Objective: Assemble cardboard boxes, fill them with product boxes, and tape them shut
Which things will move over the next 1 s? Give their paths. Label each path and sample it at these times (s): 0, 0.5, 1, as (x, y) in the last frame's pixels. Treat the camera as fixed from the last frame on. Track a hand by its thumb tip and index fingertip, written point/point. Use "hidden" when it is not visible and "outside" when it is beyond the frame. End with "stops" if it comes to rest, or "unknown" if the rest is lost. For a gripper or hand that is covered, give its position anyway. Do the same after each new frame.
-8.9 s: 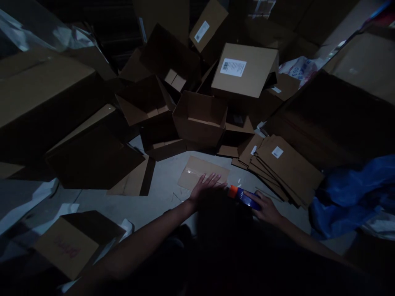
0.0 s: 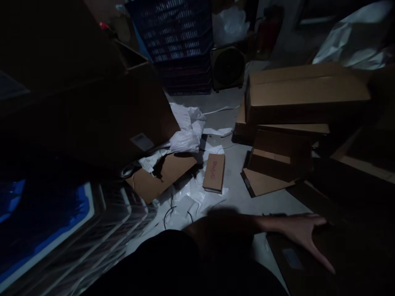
stack of flattened cardboard boxes: hidden (297, 237) (221, 170)
left hand: (334, 273)/(334, 224) (248, 227)/(240, 186) (168, 183)/(157, 136)

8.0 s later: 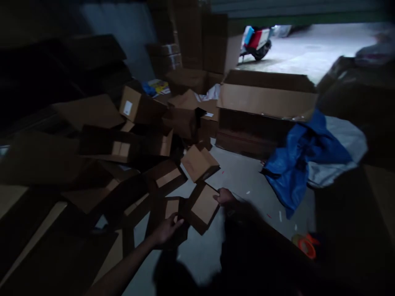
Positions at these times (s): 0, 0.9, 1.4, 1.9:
small open cardboard box: (202, 206) (203, 159) (237, 183) (246, 179)
open brown cardboard box: (168, 219) (174, 216) (231, 204) (231, 204)
large open carton of product boxes: (264, 113) (264, 113) (264, 113) (265, 101)
left hand: (182, 219)/(180, 215) (184, 238)/(186, 226) unknown
right hand: (213, 195)/(218, 196) (211, 159)/(214, 156) (229, 190)/(228, 186) (258, 100)/(268, 84)

